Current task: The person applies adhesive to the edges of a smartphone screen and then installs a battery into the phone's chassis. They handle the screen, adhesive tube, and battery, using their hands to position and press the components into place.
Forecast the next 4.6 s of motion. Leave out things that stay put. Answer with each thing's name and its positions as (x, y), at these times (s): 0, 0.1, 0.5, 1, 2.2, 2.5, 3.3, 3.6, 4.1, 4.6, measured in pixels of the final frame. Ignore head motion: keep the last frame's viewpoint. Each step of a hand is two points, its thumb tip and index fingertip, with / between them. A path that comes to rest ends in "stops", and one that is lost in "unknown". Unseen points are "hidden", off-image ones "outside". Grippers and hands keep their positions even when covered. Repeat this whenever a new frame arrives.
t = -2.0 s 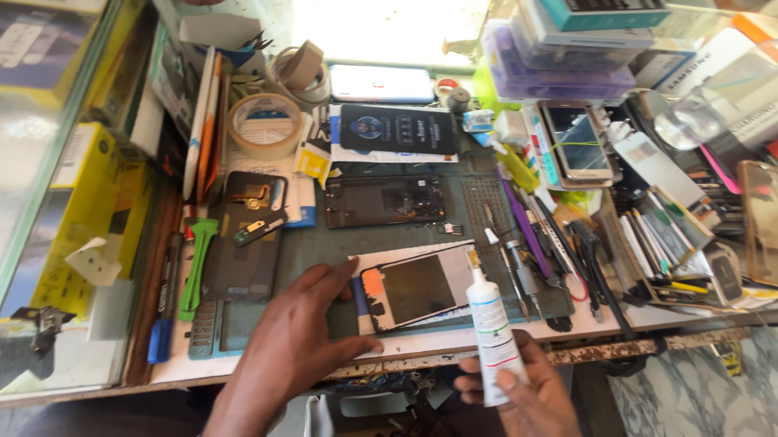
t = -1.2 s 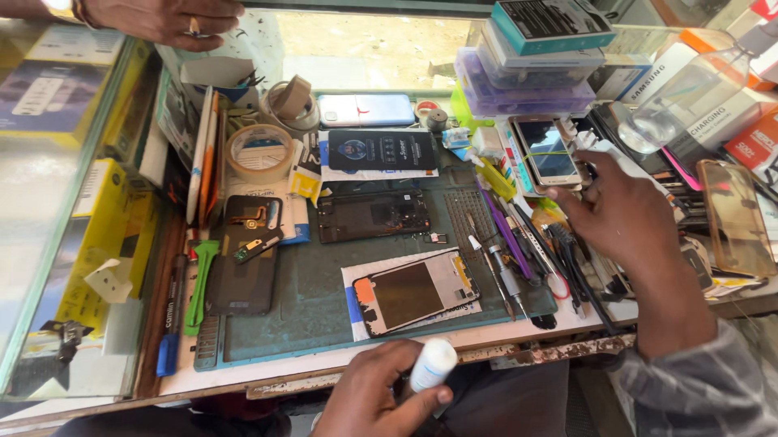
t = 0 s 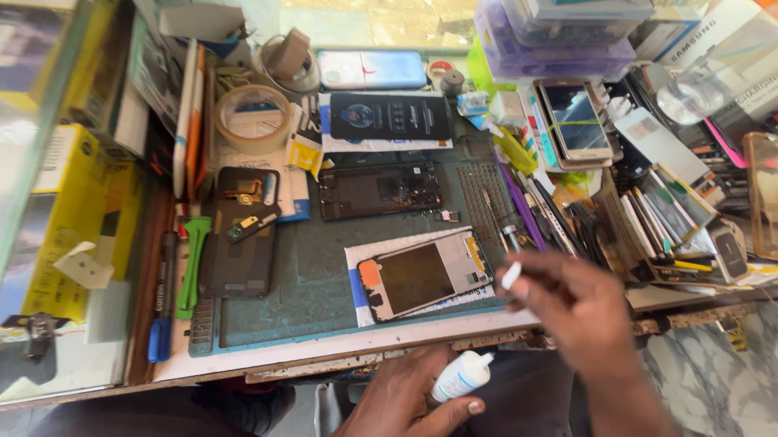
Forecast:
white adhesive tube: (459, 378) (462, 376) (461, 376) (459, 382) (462, 382) (465, 387) (464, 389) (470, 396) (479, 409) (477, 414)
small white tube cap: (511, 276) (505, 314) (511, 337) (510, 341) (507, 351) (509, 361) (504, 354) (502, 372) (514, 388) (514, 396)
left hand: (474, 411)/(454, 377) (476, 413)/(456, 377) (478, 409)/(456, 380) (477, 411)/(455, 382) (476, 409)/(451, 385) (479, 413)/(449, 393) (480, 415)/(456, 410) (486, 425)/(467, 408) outside/(465, 421) outside/(466, 412)
right hand: (521, 287)/(515, 263) (518, 324)/(508, 302) (524, 346)/(513, 327) (522, 348)/(511, 328) (517, 361)/(509, 342) (520, 368)/(504, 354) (514, 356)/(503, 347) (508, 377)/(493, 367) (508, 392)/(514, 383) (518, 411)/(516, 391)

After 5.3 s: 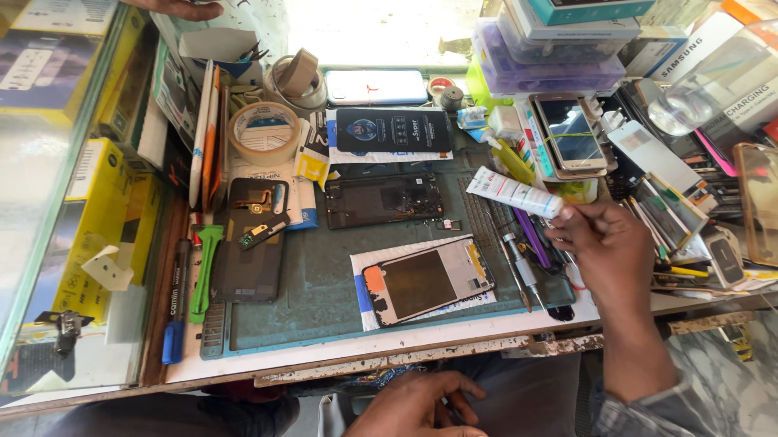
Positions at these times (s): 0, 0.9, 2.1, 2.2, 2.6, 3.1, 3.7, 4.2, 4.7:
phones bundled with a green rubber band: (569, 134) (563, 126) (477, 371) (394, 300) outside outside outside outside outside
left hand: outside/(474, 399) (472, 434)/(467, 393) (428, 403)/(439, 277) (376, 348)/(342, 242) (57, 172)/outside (296, 339)/(284, 298) (293, 352)/(282, 315) (195, 400)/(177, 349) (386, 416)/(377, 386)
right hand: (566, 209)/(562, 206) (552, 151)/(591, 116) (513, 399)/(553, 284) (549, 388)/(612, 264) (566, 289)/(572, 279) (528, 251)/(529, 237) (443, 171)/(438, 152) (404, 185)/(392, 150) (454, 317)/(391, 224)

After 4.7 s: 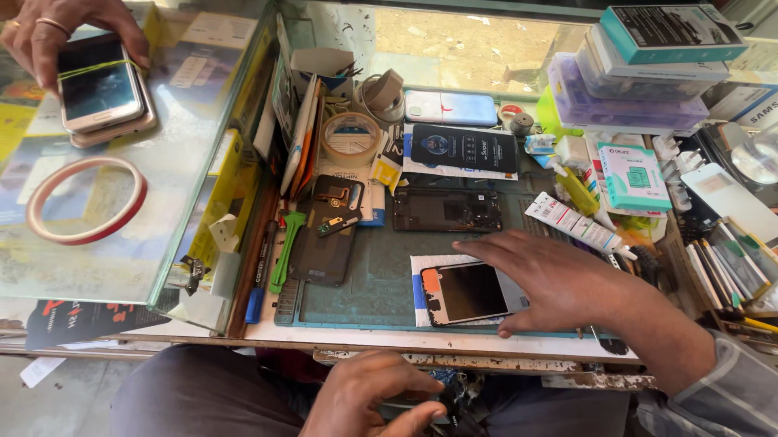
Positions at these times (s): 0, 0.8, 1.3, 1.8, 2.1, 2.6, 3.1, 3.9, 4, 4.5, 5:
phone frame with black and silver plate and orange patch: (479, 293) (482, 285) (462, 275) (430, 271) (425, 275) (424, 276) (410, 271) (453, 329) stops
black screen glass with printed film: (463, 149) (463, 149) (463, 149) (463, 149) (456, 150) (457, 144) (474, 149) (468, 202) (462, 202) (459, 212) (458, 215)
left hand: (437, 414)/(430, 386) (441, 401)/(432, 377) (479, 315)/(441, 240) (438, 295)/(415, 237) (431, 296)/(410, 243) (433, 303)/(414, 242) (415, 292)/(399, 237) (446, 359)/(450, 269) (450, 357)/(465, 285) (439, 351)/(461, 292) (434, 356)/(462, 292)
right hand: (508, 335)/(457, 239) (503, 320)/(455, 225) (483, 325)/(457, 201) (475, 233)/(465, 181) (470, 172)/(477, 149) (475, 174)/(471, 134) (492, 184)/(485, 143) (463, 231)/(490, 186) (458, 234)/(485, 189) (459, 242)/(477, 193) (464, 242)/(470, 203)

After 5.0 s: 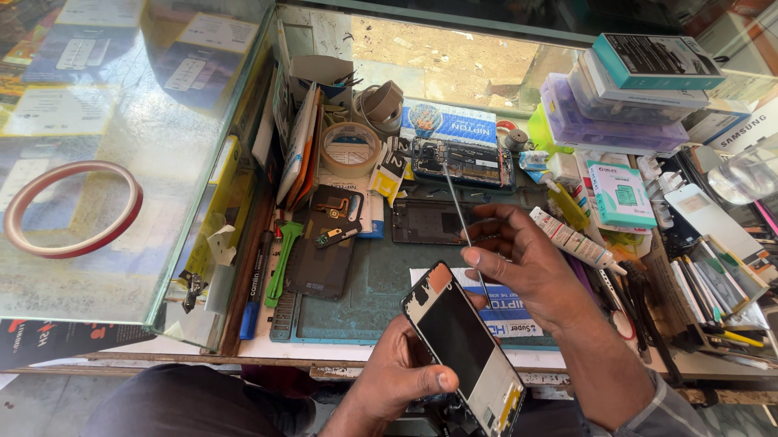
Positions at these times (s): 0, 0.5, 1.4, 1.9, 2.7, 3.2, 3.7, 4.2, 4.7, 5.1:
phone frame with black and silver plate and orange patch: (464, 346) (464, 348) (465, 346) (452, 332) (435, 329) (431, 325) (429, 326) (425, 321) (419, 323) (416, 323)
black screen glass with printed film: (464, 227) (481, 226) (472, 226) (503, 236) (487, 312) (476, 318) (471, 328) (467, 331) (463, 333) (454, 336)
left hand: (450, 375)/(469, 306) (458, 372)/(469, 298) (460, 366)/(472, 299) (454, 349)/(450, 293) (436, 359)/(447, 286) (440, 366)/(451, 308) (442, 370)/(454, 309) (443, 371)/(454, 308) (448, 373)/(461, 301) (448, 376)/(459, 294)
right hand: (472, 255)/(474, 216) (483, 252)/(492, 206) (477, 256)/(487, 209) (500, 260)/(514, 207) (494, 381)/(511, 290) (483, 386)/(507, 292) (479, 388)/(500, 297) (472, 389)/(494, 300) (464, 390)/(480, 307) (463, 392)/(473, 309)

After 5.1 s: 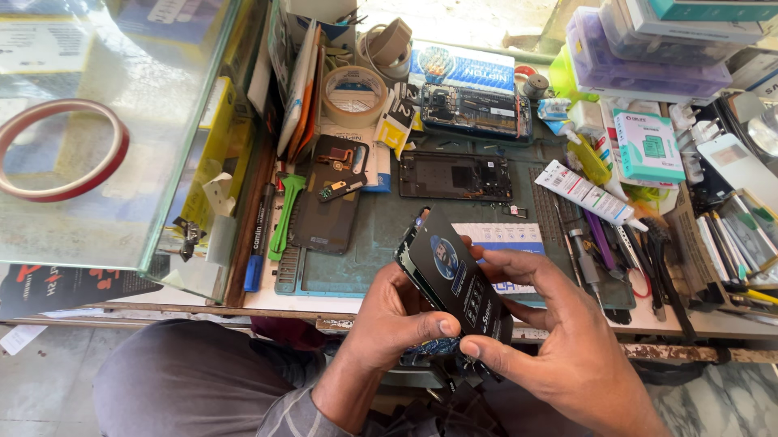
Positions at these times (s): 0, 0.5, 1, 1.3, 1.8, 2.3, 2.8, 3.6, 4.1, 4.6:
phone frame with black and silver plate and orange patch: (419, 273) (421, 281) (440, 291) (445, 291) (446, 294) (451, 295) (434, 281) (433, 273) (432, 269) (439, 272)
black screen glass with printed film: (458, 284) (458, 287) (455, 290) (454, 290) (453, 291) (453, 292) (435, 277) (434, 269) (435, 266) (443, 267)
left hand: (451, 326)/(467, 246) (455, 332)/(467, 250) (457, 331)/(465, 248) (457, 331)/(465, 248) (454, 332)/(465, 249) (448, 323)/(460, 248) (411, 282)/(442, 232) (406, 270)/(433, 227) (414, 262)/(434, 229) (427, 265)/(433, 231)
right hand: (466, 344)/(481, 261) (469, 347)/(473, 277) (466, 348)/(472, 279) (466, 348)/(471, 277) (462, 350)/(467, 278) (469, 349)/(466, 280) (496, 342)/(475, 288) (492, 334)/(500, 272) (506, 317)/(484, 272) (499, 342)/(511, 283)

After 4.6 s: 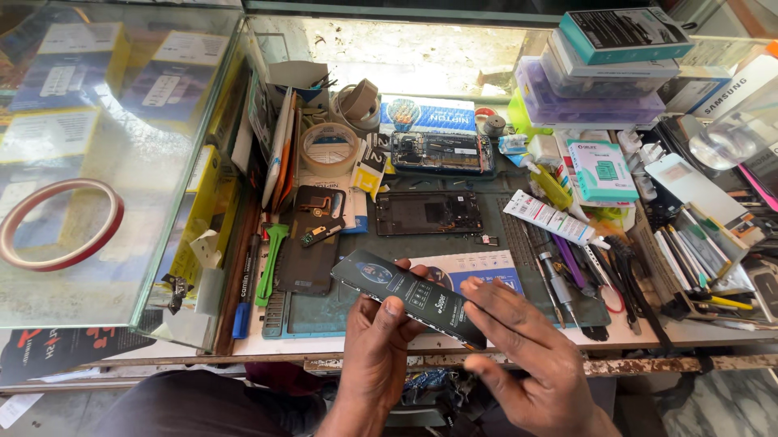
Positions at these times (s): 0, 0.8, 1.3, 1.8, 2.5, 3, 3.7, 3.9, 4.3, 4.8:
phone frame with black and silver plate and orange patch: (410, 302) (414, 302) (425, 313) (443, 334) (466, 345) (486, 333) (469, 319) (467, 318) (459, 316) (457, 310)
black screen glass with printed film: (411, 297) (414, 297) (427, 309) (446, 331) (467, 345) (483, 336) (466, 324) (464, 321) (459, 316) (457, 310)
left hand: (395, 297)/(404, 265) (399, 294)/(407, 266) (428, 317)/(419, 273) (449, 369)/(441, 284) (455, 418)/(462, 289) (427, 311)/(445, 289) (397, 299)/(417, 287) (389, 298)/(409, 285) (380, 279)/(402, 269) (380, 276)/(401, 266)
right hand: (465, 364)/(470, 306) (472, 352)/(489, 337) (501, 380)/(486, 305) (514, 341)/(486, 280) (519, 369)/(494, 334) (542, 367)/(541, 324) (522, 348)/(523, 308) (524, 343)/(520, 319) (513, 325)/(505, 308) (518, 317)/(501, 301)

